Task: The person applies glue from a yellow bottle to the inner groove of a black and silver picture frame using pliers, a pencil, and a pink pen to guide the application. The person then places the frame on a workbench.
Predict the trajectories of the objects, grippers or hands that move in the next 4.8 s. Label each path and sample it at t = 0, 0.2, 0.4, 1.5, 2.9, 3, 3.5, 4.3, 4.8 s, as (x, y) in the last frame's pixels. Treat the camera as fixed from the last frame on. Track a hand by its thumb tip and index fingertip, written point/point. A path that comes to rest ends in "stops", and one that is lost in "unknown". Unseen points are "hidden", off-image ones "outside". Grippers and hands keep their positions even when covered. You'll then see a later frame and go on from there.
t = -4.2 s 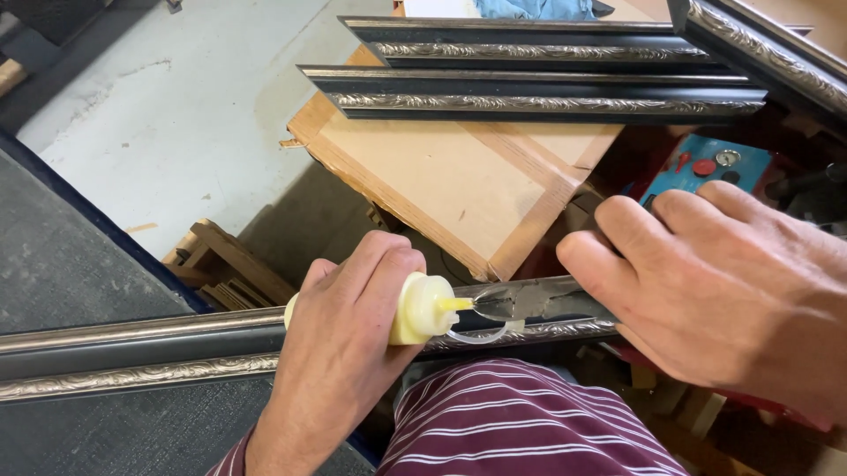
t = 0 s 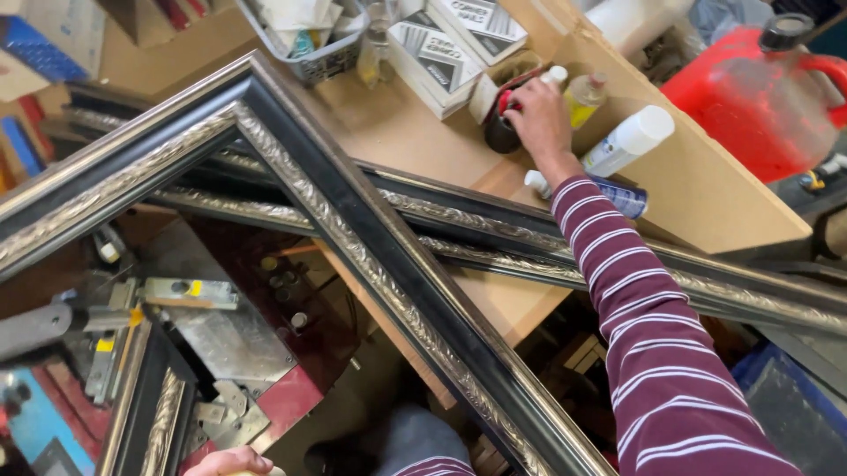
thin yellow craft knife: hidden (530, 92) (525, 183) hidden hidden hidden outside outside outside
right hand: (507, 110)/(510, 100) (549, 78)/(545, 74) (584, 140)/(572, 150) unknown

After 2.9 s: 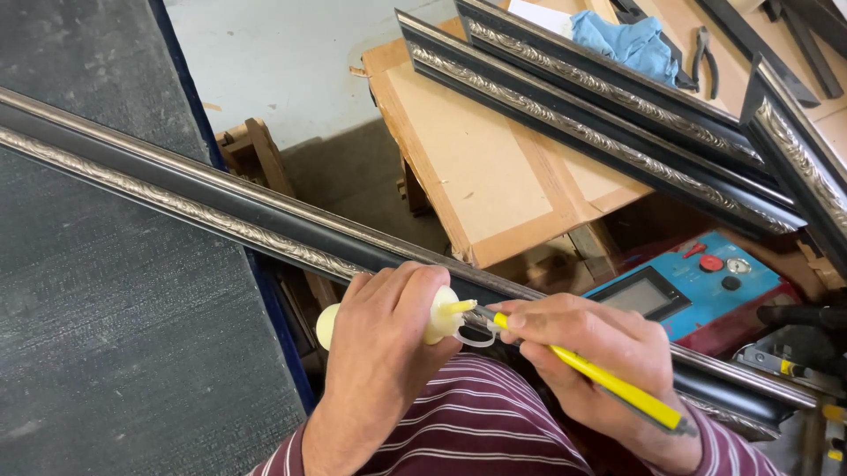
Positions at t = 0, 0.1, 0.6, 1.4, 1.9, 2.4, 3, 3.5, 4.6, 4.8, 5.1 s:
pale yellow glue bottle: (394, 321) (391, 322) (400, 323) (375, 330) (199, 396) (183, 399) (179, 399) (187, 398) (175, 401) stops
thin yellow craft knife: (589, 370) (576, 383) (547, 402) (539, 353) (295, 369) (207, 363) (220, 354) hidden (246, 345) (240, 346) (247, 341)
left hand: (443, 345)/(441, 291) (443, 345)/(440, 287) (450, 325)/(440, 296) (409, 330)/(386, 301) (235, 374)/(209, 367) (201, 364)/(188, 368) (194, 365)/(186, 367) (205, 362)/(194, 365) (184, 364)/(196, 370) (182, 364)/(192, 369) (181, 364)/(186, 366)
right hand: (524, 343)/(509, 338) (518, 349)/(503, 336) (500, 361)/(496, 339) (490, 335)/(479, 328) (257, 378)/(259, 372) (176, 379)/(172, 382) (187, 368)/(201, 374) (206, 362)/(223, 368) (207, 364)/(223, 375) (199, 366)/(217, 374) (215, 359)/(218, 368)

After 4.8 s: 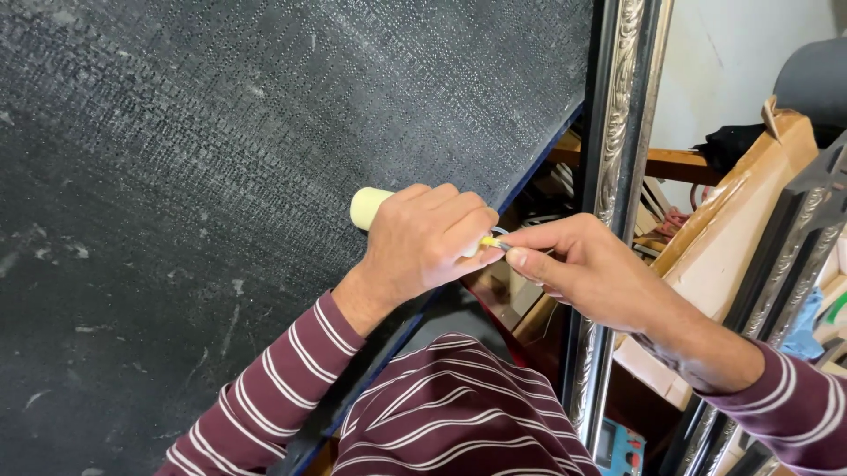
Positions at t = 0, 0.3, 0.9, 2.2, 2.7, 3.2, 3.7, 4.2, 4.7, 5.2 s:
pale yellow glue bottle: (418, 223) (418, 221) (411, 220) outside outside outside outside outside outside outside
thin yellow craft knife: (511, 250) (512, 246) (509, 246) outside outside outside outside outside hidden hidden
left hand: (511, 239)/(480, 228) (512, 238)/(484, 222) (503, 237)/(481, 217) outside outside outside outside outside outside outside
right hand: (508, 254)/(475, 252) (512, 255)/(481, 247) (503, 250)/(476, 246) outside outside outside outside outside outside outside

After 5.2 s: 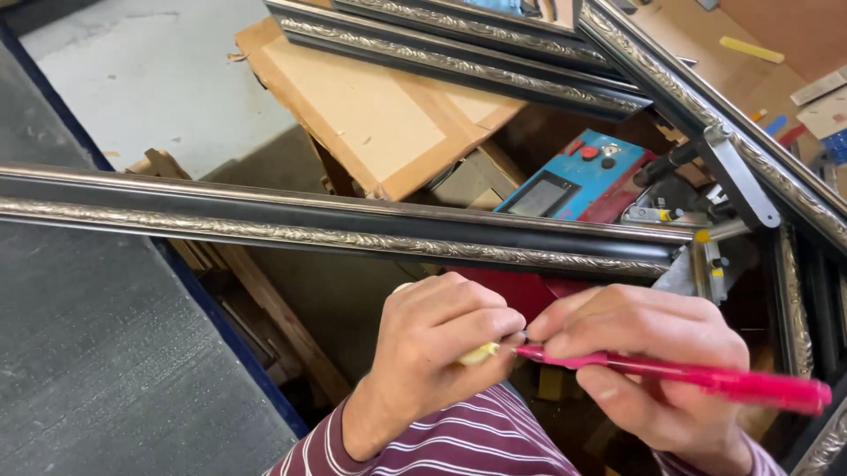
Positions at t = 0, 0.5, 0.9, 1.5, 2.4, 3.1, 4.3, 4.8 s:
pale yellow glue bottle: (447, 331) (453, 325) (448, 330) (434, 329) (436, 319) (445, 304) (436, 285) (497, 297)
pink pen: (668, 373) (686, 388) (699, 403) (674, 373) (608, 402) (640, 383) (623, 379) (606, 395)
left hand: (517, 324)/(516, 328) (525, 322)/(528, 335) (521, 329)/(525, 336) (508, 322)/(510, 325) (512, 305)/(509, 315) (524, 302)/(518, 310) (534, 284)/(507, 289) (575, 299)/(561, 310)
right hand: (579, 366)/(553, 350) (598, 379)/(557, 367) (585, 384)/(561, 359) (579, 364)/(548, 342) (547, 376)/(534, 341) (573, 369)/(544, 337) (550, 347)/(540, 314) (574, 377)/(581, 346)

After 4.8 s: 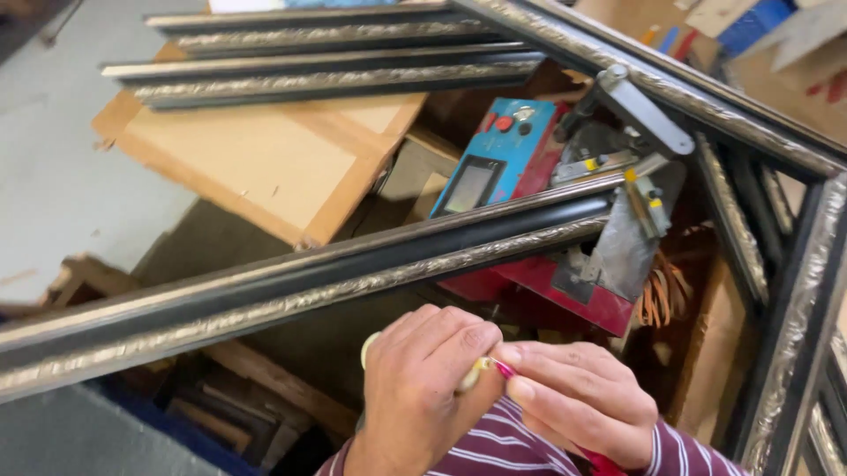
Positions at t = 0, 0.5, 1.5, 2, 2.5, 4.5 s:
pale yellow glue bottle: (423, 364) (583, 351) (654, 338) (819, 426) outside outside
pink pen: (562, 426) outside outside outside hidden hidden
left hand: (501, 339)/(493, 354) (620, 352)/(614, 356) (672, 367)/(658, 371) unknown
right hand: (529, 412)/(525, 381) outside outside outside outside outside

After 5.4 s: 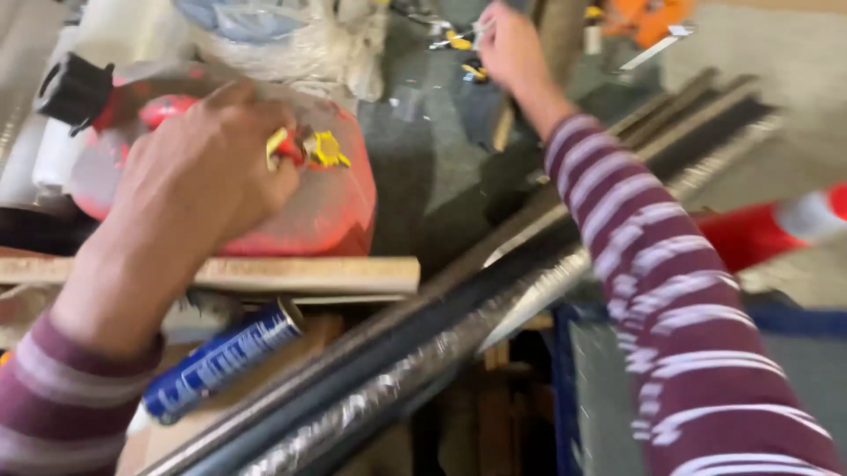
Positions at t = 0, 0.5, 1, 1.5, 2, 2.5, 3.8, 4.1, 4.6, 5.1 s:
pale yellow glue bottle: (271, 153) (255, 174) (272, 157) outside hidden hidden hidden hidden hidden hidden
left hand: (279, 167)/(291, 130) (279, 162)/(282, 127) (280, 156)/(276, 135) outside unknown

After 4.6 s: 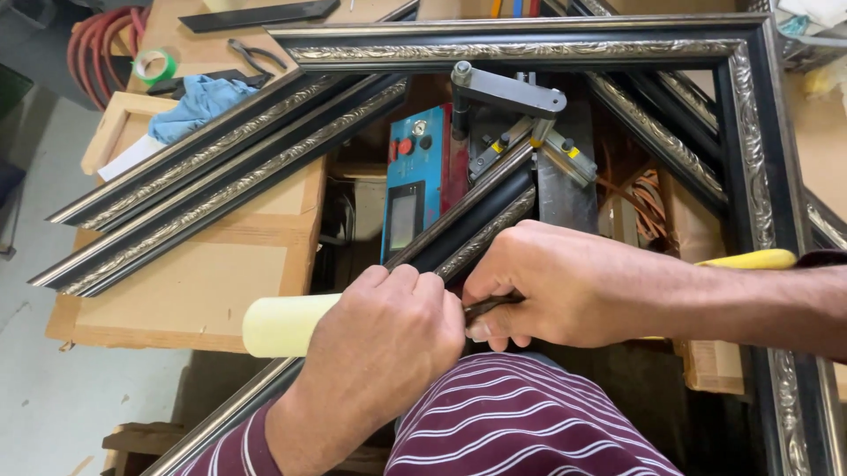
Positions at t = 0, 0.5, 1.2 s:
pale yellow glue bottle: (331, 325) (344, 316) (430, 394)
yellow-handled metal snips: (609, 291) (524, 308) (556, 354)
left hand: (424, 308)/(424, 333) (445, 294)/(416, 319) (453, 368)/(462, 371)
right hand: (490, 332)/(519, 339) (459, 313)/(479, 343) (509, 292)/(495, 317)

